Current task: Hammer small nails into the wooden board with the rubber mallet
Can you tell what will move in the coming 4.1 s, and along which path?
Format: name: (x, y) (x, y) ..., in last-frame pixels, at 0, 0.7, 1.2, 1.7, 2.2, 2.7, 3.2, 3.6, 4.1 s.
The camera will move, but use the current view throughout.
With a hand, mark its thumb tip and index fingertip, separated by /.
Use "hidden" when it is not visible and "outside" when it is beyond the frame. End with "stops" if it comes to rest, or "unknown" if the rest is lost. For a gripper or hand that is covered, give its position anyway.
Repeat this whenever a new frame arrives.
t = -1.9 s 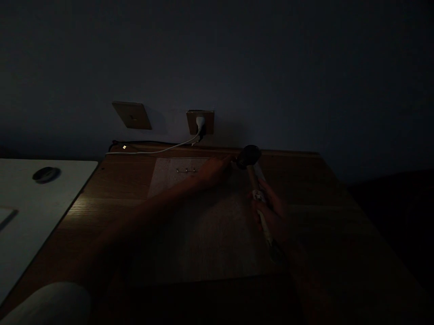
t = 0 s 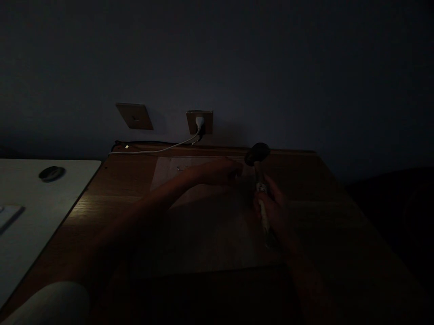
rubber mallet with black head and pale handle: (261, 185) (269, 183) (268, 184) (263, 186) (260, 187) (259, 187) (246, 202) (223, 213) (214, 211)
small metal nail: (238, 176) (240, 168) (241, 163) (240, 162) (241, 163) (241, 163) (237, 166) (233, 169) (233, 169)
left hand: (232, 181)/(238, 180) (238, 167)/(248, 165) (237, 169)/(246, 161) (239, 169)/(247, 154) (239, 168)/(248, 153) (239, 168)/(249, 153) (201, 171)/(209, 168) (162, 193)/(167, 183) (163, 197)/(168, 189)
right hand: (255, 191)/(260, 172) (259, 188)/(264, 171) (259, 189)/(261, 173) (254, 192)/(259, 176) (253, 192)/(257, 177) (253, 192)/(259, 173) (241, 201)/(236, 201) (226, 204)/(226, 206) (213, 210)/(219, 206)

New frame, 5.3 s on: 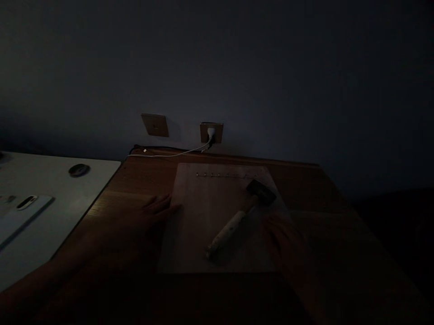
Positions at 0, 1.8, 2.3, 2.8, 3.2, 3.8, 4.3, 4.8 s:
small metal nail: (197, 175) (197, 175) (197, 175) (197, 175) (197, 175) (175, 178) hidden hidden
left hand: (158, 245)/(178, 207) (183, 224)/(189, 210) (140, 223)/(151, 212) (152, 213)/(157, 201) (177, 166)/(181, 165) (170, 180)/(175, 179) stops
right hand: (264, 232)/(261, 223) (311, 262)/(296, 242) (273, 232)/(268, 218) (246, 159)/(245, 160) (242, 177)/(241, 178) (241, 183)/(241, 186) (240, 185)/(240, 189) (240, 188)/(240, 191)

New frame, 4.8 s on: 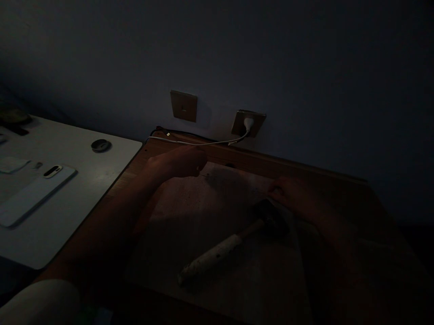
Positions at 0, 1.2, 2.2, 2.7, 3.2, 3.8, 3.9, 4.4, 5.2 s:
left hand: (193, 169)/(199, 171) (202, 169)/(205, 171) (203, 169)/(208, 172) (205, 171)/(208, 175) (206, 172)/(207, 175) (206, 173)/(208, 178) (205, 173)/(206, 178) (214, 184)/(214, 184) (216, 181)/(221, 179)
right hand: (269, 192)/(269, 196) (263, 187)/(260, 188) (261, 187)/(258, 189) (258, 187)/(251, 189) (257, 187)/(251, 192) (257, 188)/(250, 193) (258, 189)/(250, 193) (253, 191)/(243, 193) (244, 199)/(228, 193)

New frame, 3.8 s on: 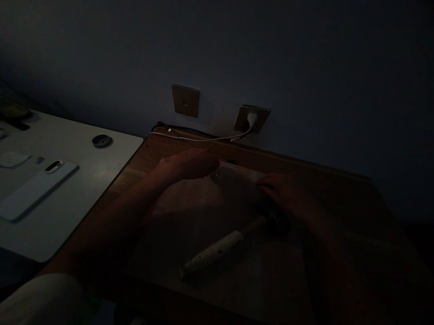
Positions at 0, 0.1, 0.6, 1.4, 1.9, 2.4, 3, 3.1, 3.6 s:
left hand: (208, 170)/(209, 175) (207, 169)/(208, 175) (216, 180)/(216, 181) (219, 178)/(223, 176) (213, 172)/(214, 177) (212, 168)/(215, 174) (217, 170)/(216, 170) (218, 171)/(215, 170) (224, 178)/(218, 178)
right hand: (259, 185)/(252, 190) (260, 186)/(252, 190) (255, 188)/(245, 190) (246, 196)/(230, 190) (251, 183)/(246, 182) (252, 185)/(246, 186) (241, 186)/(234, 185) (240, 189)/(234, 187) (239, 188)/(235, 191)

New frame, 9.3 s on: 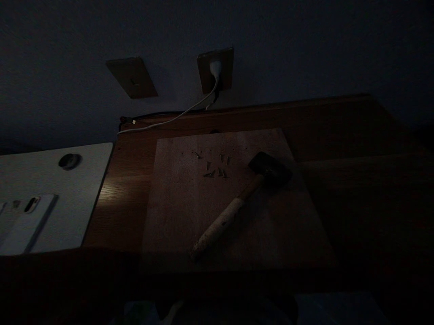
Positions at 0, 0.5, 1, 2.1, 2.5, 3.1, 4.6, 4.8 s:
rubber mallet with black head and pale handle: (245, 196) (245, 196) (245, 196) (245, 196) (245, 196) (245, 196) (250, 210) (249, 210)
square wooden board: (229, 196) (229, 196) (229, 196) (167, 204) (161, 208) (230, 208) stops

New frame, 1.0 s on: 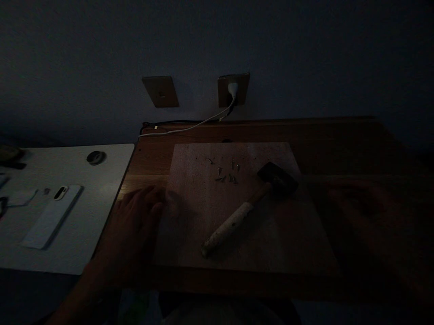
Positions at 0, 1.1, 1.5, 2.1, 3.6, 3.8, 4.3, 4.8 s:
rubber mallet with black head and pale handle: (254, 202) (254, 202) (254, 202) (254, 202) (254, 217) (254, 217) (257, 215) (157, 174)
square wooden board: (239, 202) (176, 203) (171, 207) (235, 213) stops
left hand: (160, 201)/(159, 187) (99, 202)/(96, 198) unknown
right hand: (331, 189)/(328, 186) (229, 217)/(228, 208) (225, 219)/(223, 212) unknown

